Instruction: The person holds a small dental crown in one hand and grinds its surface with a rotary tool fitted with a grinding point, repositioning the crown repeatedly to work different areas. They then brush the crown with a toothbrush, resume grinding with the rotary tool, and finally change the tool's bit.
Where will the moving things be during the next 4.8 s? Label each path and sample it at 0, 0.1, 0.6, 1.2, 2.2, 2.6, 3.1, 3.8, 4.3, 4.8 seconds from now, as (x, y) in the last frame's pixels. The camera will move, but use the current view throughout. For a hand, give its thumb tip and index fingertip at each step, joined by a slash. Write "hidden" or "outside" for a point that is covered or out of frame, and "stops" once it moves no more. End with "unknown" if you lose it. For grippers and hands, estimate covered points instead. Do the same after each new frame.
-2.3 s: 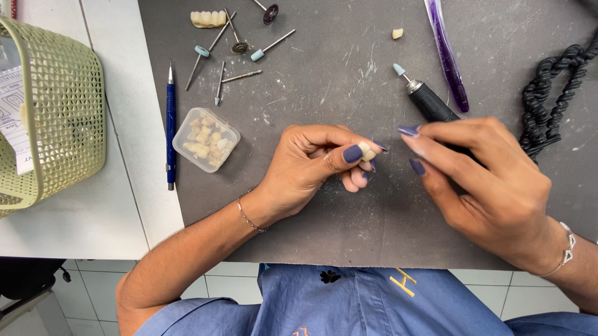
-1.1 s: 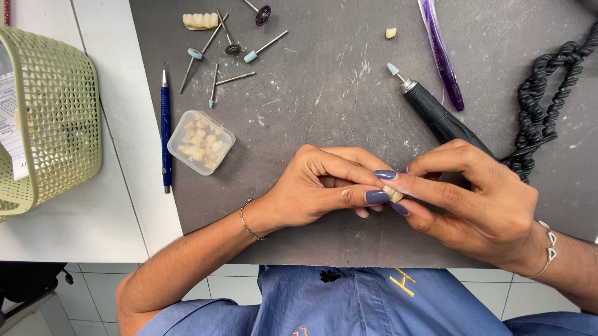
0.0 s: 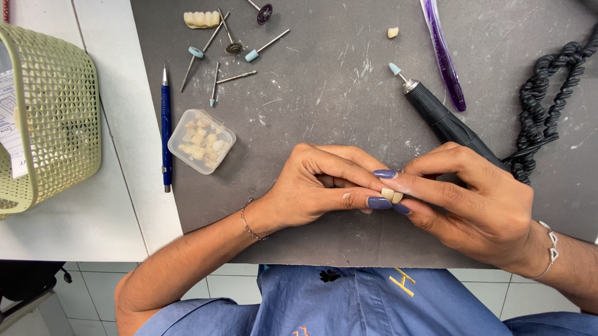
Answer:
ivory two-tooth dental crown: (392, 195) (392, 195) (387, 188) (381, 163) (369, 149) (371, 149) (358, 128) stops
black corded rotary tool: (442, 120) (442, 120) (442, 120) (442, 120) (442, 120) (442, 120) (438, 123) (458, 176) (417, 195) (384, 174)
light blue pointed grinding bit: (397, 71) (397, 71) (397, 71) (397, 71) (397, 71) (397, 71) (399, 70) (446, 131) (382, 172) (330, 129)
left hand: (370, 198)/(384, 185) (370, 198)/(384, 185) (368, 195)/(376, 183) (356, 164)/(373, 148) (350, 149)/(372, 130) (352, 152)/(368, 130) (342, 139)/(357, 123) (385, 182)/(386, 139) (405, 217)/(410, 194) (381, 197)/(375, 160)
right hand: (401, 205)/(394, 175) (400, 206)/(394, 175) (401, 198)/(404, 170) (392, 199)/(394, 165) (402, 188)/(393, 162) (411, 187)/(402, 164) (427, 150)/(423, 116) (431, 170)/(467, 140) (442, 201)/(440, 179) (456, 203)/(443, 166)

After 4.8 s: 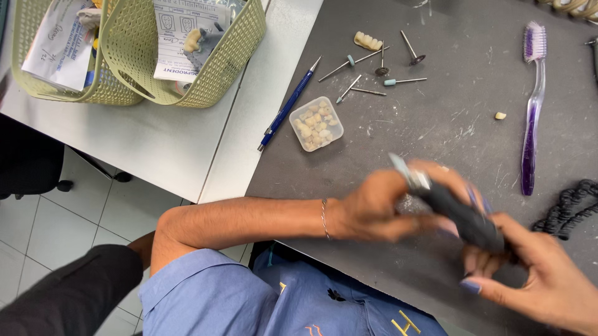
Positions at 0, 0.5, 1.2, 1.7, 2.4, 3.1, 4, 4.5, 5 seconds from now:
black corded rotary tool: (458, 213) (343, 146) (360, 222) (380, 293) (373, 260) (421, 215) (416, 226) (410, 224) (424, 215)
light blue pointed grinding bit: (400, 165) (159, 109) (240, 205) (339, 274) (332, 250) (369, 183) hidden hidden (399, 71)
dark purple disc bit: (417, 59) (417, 59) (417, 59) (417, 59) (417, 59) (417, 59) (417, 59) (409, 63) (417, 115)
left hand: (444, 232)/(454, 199) (309, 172)/(305, 112) (349, 256)/(350, 199) outside/(393, 305) (432, 292)/(382, 279) (423, 200)/(415, 221) (381, 92)/(392, 121) (398, 112)/(413, 72) (409, 129)/(423, 102)
right hand: (470, 277)/(469, 241) (534, 203)/(554, 218) (473, 243)/(529, 190) (406, 321)/(398, 295) (390, 269)/(402, 262) (428, 231)/(448, 229) (400, 263)/(429, 272) (396, 261)/(426, 267) (404, 253)/(417, 264)

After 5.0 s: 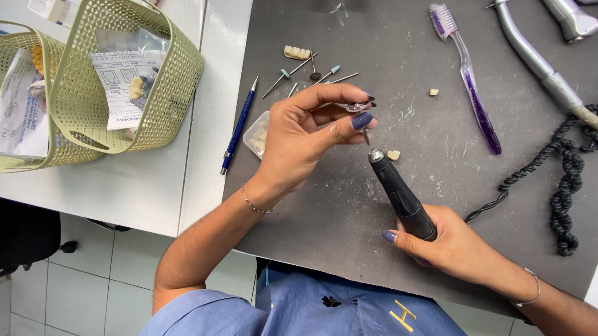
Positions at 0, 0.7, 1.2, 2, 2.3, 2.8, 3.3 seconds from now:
black corded rotary tool: (404, 198) (405, 201) (405, 199) (409, 200) (408, 200) (387, 247) (376, 219)
dark purple disc bit: (359, 108) (362, 110) (360, 114) (363, 113) (372, 136) (335, 210) (322, 196)
left hand: (355, 123)/(361, 95) (361, 127)/(369, 102) (359, 127)/(365, 102) (364, 145)/(365, 111) (371, 156)/(372, 118) (390, 265)/(415, 246) (390, 244)/(403, 220)
right hand: (392, 239)/(408, 247) (394, 241)/(408, 248) (393, 239)/(407, 247) (394, 240)/(411, 249) (395, 244)/(416, 251) (406, 295)/(408, 284) (386, 244)/(393, 230)

